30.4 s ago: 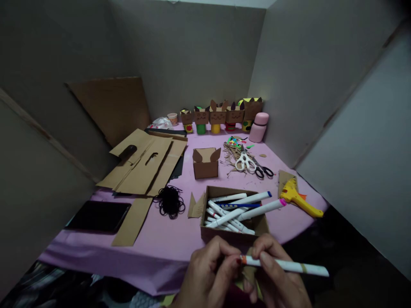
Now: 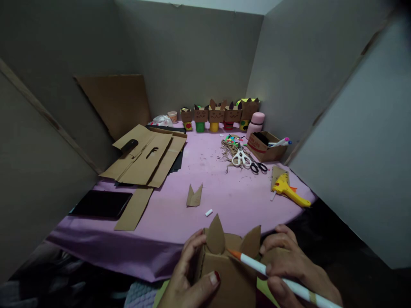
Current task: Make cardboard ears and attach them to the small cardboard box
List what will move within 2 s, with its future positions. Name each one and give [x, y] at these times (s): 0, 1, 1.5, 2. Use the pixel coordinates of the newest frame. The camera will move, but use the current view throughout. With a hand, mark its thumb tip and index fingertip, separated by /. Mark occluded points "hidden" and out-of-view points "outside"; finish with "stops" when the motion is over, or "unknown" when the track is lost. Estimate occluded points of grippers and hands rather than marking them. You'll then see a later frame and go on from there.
white marker with orange tip: [284, 281] [284, 284] [282, 282] [254, 248]
small cardboard box with ears: [229, 267] [234, 268] [235, 268] [226, 239]
left hand: [212, 273]/[210, 239] [220, 268]/[219, 244] [220, 267]/[220, 243] [212, 239]/[213, 220]
right hand: [268, 275]/[273, 282] [275, 284]/[276, 289] [268, 273]/[274, 288] [263, 253]/[265, 260]

